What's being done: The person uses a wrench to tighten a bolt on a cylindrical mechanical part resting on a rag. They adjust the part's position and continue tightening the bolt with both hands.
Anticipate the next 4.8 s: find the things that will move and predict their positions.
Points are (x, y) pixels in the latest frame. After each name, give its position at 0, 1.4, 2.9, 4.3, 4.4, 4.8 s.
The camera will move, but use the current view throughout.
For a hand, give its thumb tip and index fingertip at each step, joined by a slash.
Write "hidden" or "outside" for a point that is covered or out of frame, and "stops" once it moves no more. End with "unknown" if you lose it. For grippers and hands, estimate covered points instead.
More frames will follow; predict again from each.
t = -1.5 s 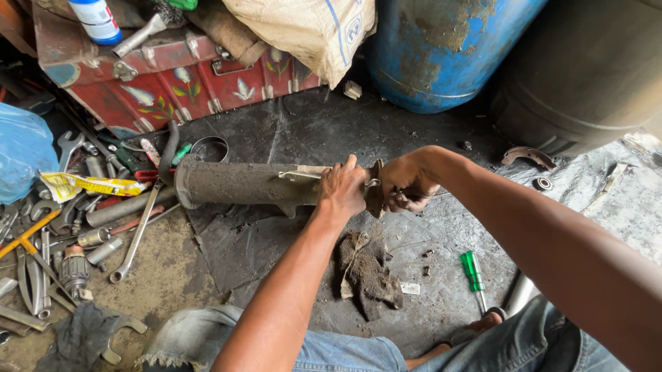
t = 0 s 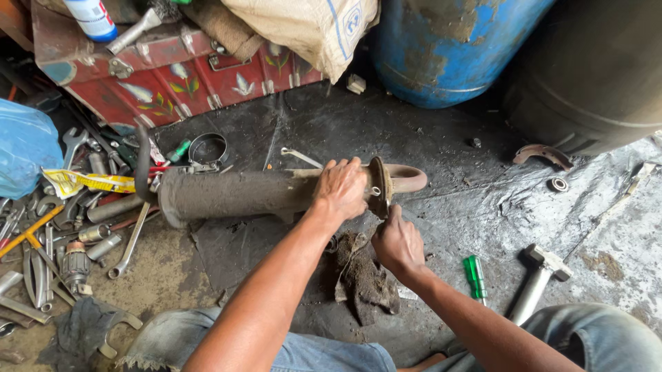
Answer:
long silver combination wrench: (313, 163) (386, 264) (368, 236) (378, 262) stops
short silver open-end wrench: (387, 210) (391, 231) hidden (397, 217) (397, 218) (399, 223)
left hand: (351, 201)/(350, 191) (373, 226)/(374, 226) (371, 200)/(376, 209) (381, 222)/(385, 237) (381, 220)/(385, 237) (384, 216)/(387, 227)
right hand: (388, 229)/(390, 218) (379, 234)/(375, 244) (392, 187)/(397, 197) (405, 228)/(405, 233) (402, 225)/(397, 225) (394, 224)/(398, 227)

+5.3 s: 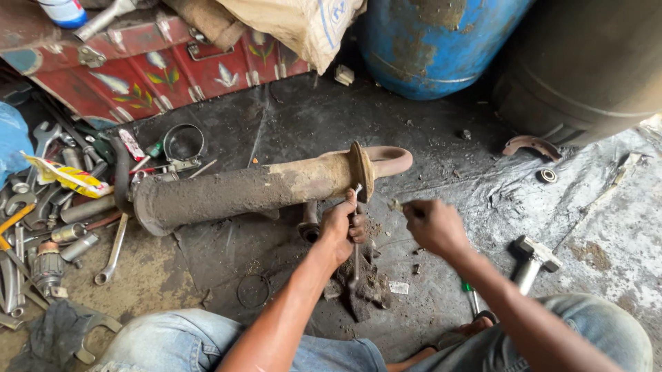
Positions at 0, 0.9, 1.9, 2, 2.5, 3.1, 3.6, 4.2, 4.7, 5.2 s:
rusty cylindrical exhaust muffler with curved pipe: (267, 188) (254, 190) (259, 197) (264, 201) (262, 207) (258, 202) stops
long silver combination wrench: (357, 240) (355, 238) (359, 254) (363, 256) (362, 258) (360, 245) (361, 241) (361, 244) (365, 251) (357, 248)
short silver open-end wrench: (408, 209) hidden (366, 207) (371, 209) (372, 219) (373, 209) (388, 196) (379, 202) (372, 206) (386, 217)
left hand: (351, 193)/(359, 211) (347, 194)/(356, 208) (350, 210)/(362, 218) (350, 212)/(363, 221) (351, 204)/(360, 218) (351, 200)/(361, 215) (350, 194)/(361, 212) (353, 200)/(360, 213) (353, 209)/(367, 217) (348, 199)/(357, 219)
right hand: (409, 210)/(405, 211) (373, 181)/(376, 186) (370, 215)/(375, 212) (375, 218)/(379, 216) (365, 230)/(376, 216) (376, 216)/(375, 218) (387, 197)/(388, 207) (378, 200)/(383, 212) (375, 206)/(367, 222) (384, 217)/(386, 218)

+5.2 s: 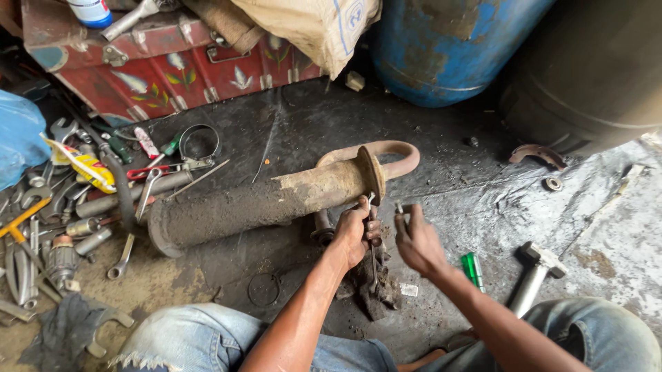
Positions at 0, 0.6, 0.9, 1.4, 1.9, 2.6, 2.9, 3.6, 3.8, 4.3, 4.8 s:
short silver open-end wrench: (401, 215) (395, 209) (392, 206) (387, 201) (406, 209) (393, 205) (388, 203) (401, 192) (394, 183) (394, 194) (394, 204)
right hand: (400, 215)/(401, 217) (409, 187)/(408, 197) (395, 208)/(398, 211) (386, 201)/(386, 214) (401, 208)/(401, 214) (392, 201)/(393, 213) (386, 215)/(388, 217) (407, 196)/(413, 209) (409, 184)/(412, 191) (398, 193)/(402, 203) (402, 222)/(401, 221)

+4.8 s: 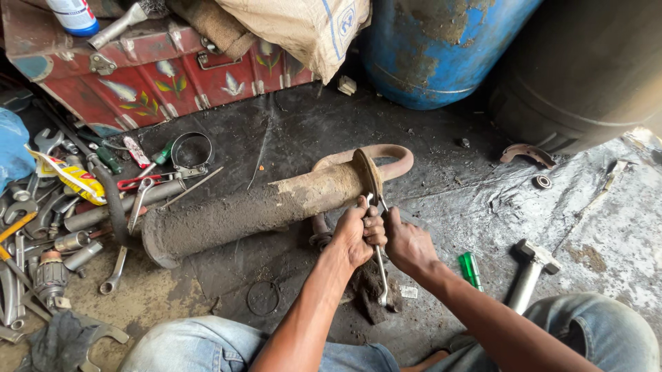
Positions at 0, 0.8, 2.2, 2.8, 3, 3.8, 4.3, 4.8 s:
short silver open-end wrench: (386, 209) (393, 210) (383, 215) (390, 195) (383, 198) (403, 213) (385, 195) (386, 208)
left hand: (361, 197)/(371, 212) (366, 197)/(371, 202) (371, 205)/(376, 199) (369, 207)/(370, 205) stops
right hand: (395, 226)/(394, 225) (399, 222)/(405, 234) (389, 229)/(390, 238) (399, 198)/(405, 213) (397, 201)/(401, 216) (405, 224)/(407, 221) (398, 197)/(407, 210) (393, 221)/(398, 229)

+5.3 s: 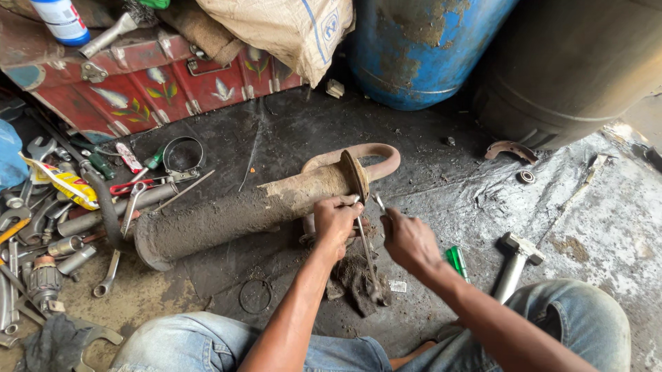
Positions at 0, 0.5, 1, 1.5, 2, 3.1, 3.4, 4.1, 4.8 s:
long silver combination wrench: (365, 246) (362, 242) (361, 239) (368, 249) (360, 244) (360, 240) (361, 240) (360, 239) (362, 230)
short silver open-end wrench: (383, 208) (377, 194) (372, 191) (373, 202) (369, 196) (388, 196) (374, 193) (368, 198) (367, 207)
left hand: (358, 208)/(359, 200) (360, 206)/(360, 203) (360, 206)/(362, 202) (359, 203)/(358, 194) (356, 205)/(356, 199) (360, 211)/(360, 204) (360, 209)/(360, 205) (360, 205)/(360, 199) (353, 193)/(356, 193)
right hand: (385, 219)/(388, 226) (387, 196)/(397, 208) (385, 196)/(392, 211) (378, 215)/(386, 218) (377, 207)/(386, 216) (394, 198)/(400, 214) (387, 195)/(394, 207) (377, 207)/(384, 220) (374, 226)/(377, 221)

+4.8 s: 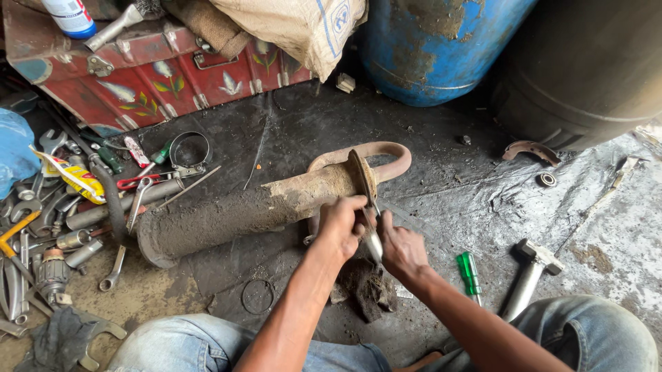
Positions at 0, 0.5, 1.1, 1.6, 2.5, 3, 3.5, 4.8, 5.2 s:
long silver combination wrench: (371, 240) (368, 250) (370, 249) (371, 254) (366, 250) (367, 249) (377, 255) (346, 242) (354, 241)
short silver open-end wrench: (379, 213) (401, 217) (394, 235) (392, 235) (393, 232) (385, 222) (388, 230) (441, 193) (438, 206)
left hand: (363, 201)/(366, 200) (368, 221)/(365, 211) (368, 223)/(368, 210) (367, 224)/(370, 209) (363, 224)/(366, 209) (365, 217)/(369, 207) (361, 226)/(365, 207) (356, 247)/(354, 237) (369, 245)/(364, 242)
right hand: (385, 234)/(389, 228) (404, 217)/(393, 228) (392, 216)/(384, 219) (387, 217)/(382, 217) (389, 211)/(383, 215) (381, 204)/(376, 204) (382, 215)/(381, 216) (460, 201)/(461, 204) (463, 210)/(464, 212)

